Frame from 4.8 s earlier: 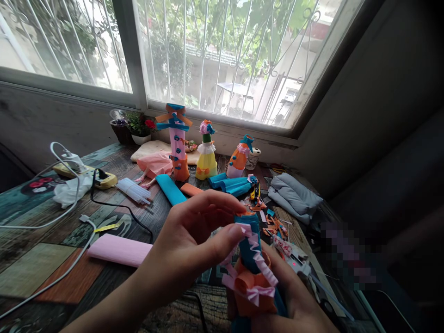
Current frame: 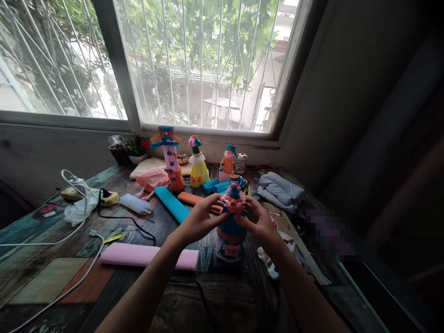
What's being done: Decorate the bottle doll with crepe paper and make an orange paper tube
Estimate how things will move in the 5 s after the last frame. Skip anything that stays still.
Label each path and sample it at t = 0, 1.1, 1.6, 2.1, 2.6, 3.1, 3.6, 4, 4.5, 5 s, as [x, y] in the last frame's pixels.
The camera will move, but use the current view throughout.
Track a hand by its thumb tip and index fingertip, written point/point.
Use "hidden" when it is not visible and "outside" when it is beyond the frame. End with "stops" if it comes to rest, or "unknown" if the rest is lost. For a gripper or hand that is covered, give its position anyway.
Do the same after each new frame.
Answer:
teal crepe paper bottle doll with pink bow: [231, 231] [200, 171] [249, 158] [254, 172] [257, 189] stops
pink crepe paper roll: [149, 256] [149, 256] [149, 256] [149, 256] [149, 256] [149, 256] [149, 262] [160, 284] [208, 299] [215, 287]
left hand: [231, 215]/[232, 204] [193, 158]/[184, 150] [246, 141]/[244, 139] [252, 154]/[249, 153] [251, 166]/[249, 165] [187, 236]/[196, 227] [144, 275]/[169, 251] [173, 273]/[179, 254] [226, 306]/[227, 280] [210, 284]/[223, 276]
right hand: [235, 217]/[238, 199] [280, 194]/[280, 183] [308, 191]/[299, 185] [328, 181]/[323, 172] [322, 180]/[317, 173] [284, 215]/[276, 201] [225, 273]/[223, 268] [221, 285]/[220, 286] [221, 292]/[217, 288] [224, 281]/[218, 283]

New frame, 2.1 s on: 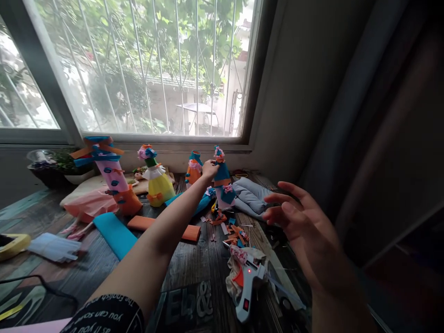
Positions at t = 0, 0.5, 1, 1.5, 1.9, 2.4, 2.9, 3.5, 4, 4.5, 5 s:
teal crepe paper bottle doll with pink bow: [223, 182] [227, 201] stops
pink crepe paper roll: [38, 327] [38, 327] [38, 327] outside outside outside outside outside outside outside outside
left hand: [219, 162]/[217, 161] [220, 176]/[218, 174] [110, 302]/[131, 279] outside/[90, 325] outside outside outside outside outside/[159, 319] outside/[164, 318] outside/[161, 314]
right hand: [283, 200]/[280, 186] [277, 198]/[273, 187] [216, 280]/[210, 250] outside outside outside outside outside outside outside outside

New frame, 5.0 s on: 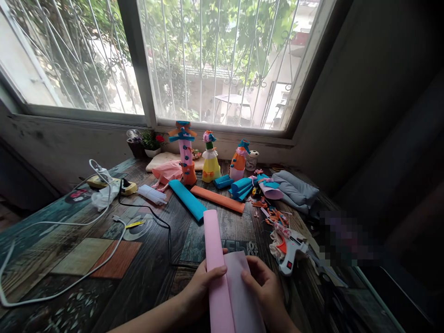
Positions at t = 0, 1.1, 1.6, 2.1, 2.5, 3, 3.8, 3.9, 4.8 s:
pink crepe paper roll: [219, 276] [212, 274] [182, 204] [185, 195] [181, 192] stops
orange crepe paper roll: [218, 200] [218, 200] [218, 200] [218, 200] [219, 197] [251, 185] [217, 247] [212, 246] [235, 258]
left hand: [227, 266]/[224, 248] [212, 240]/[212, 239] [181, 188]/[182, 187] [206, 183]/[205, 179] [229, 197]/[228, 193] [248, 196]/[253, 189] [236, 239]/[227, 206] [230, 233]/[224, 206] [228, 232]/[226, 225]
right hand: [243, 268]/[239, 262] [245, 267]/[242, 262] [241, 270]/[239, 264] [237, 268]/[236, 267] [239, 267]/[237, 266] [242, 263]/[240, 263] [226, 223]/[222, 213] [225, 220]/[219, 212] [250, 211]/[247, 215]

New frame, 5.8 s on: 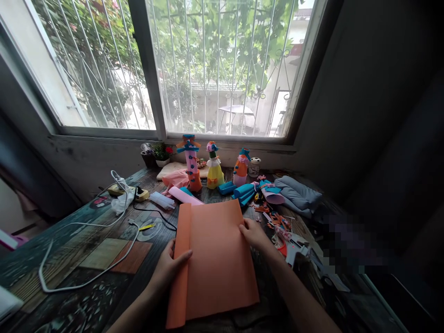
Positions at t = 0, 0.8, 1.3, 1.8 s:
orange crepe paper roll: [210, 259] [208, 255] [210, 255] [204, 243]

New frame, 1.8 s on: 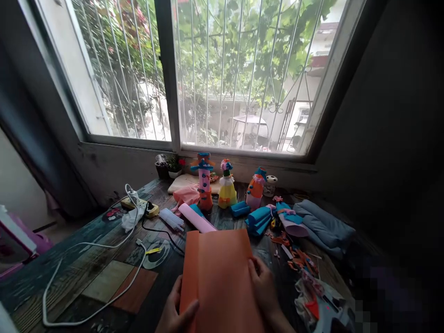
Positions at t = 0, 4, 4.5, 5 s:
orange crepe paper roll: [216, 282] [227, 325] [225, 330] [225, 331]
left hand: [199, 293]/[196, 273] [214, 327]/[221, 313] [214, 331]/[221, 314] outside/[221, 315]

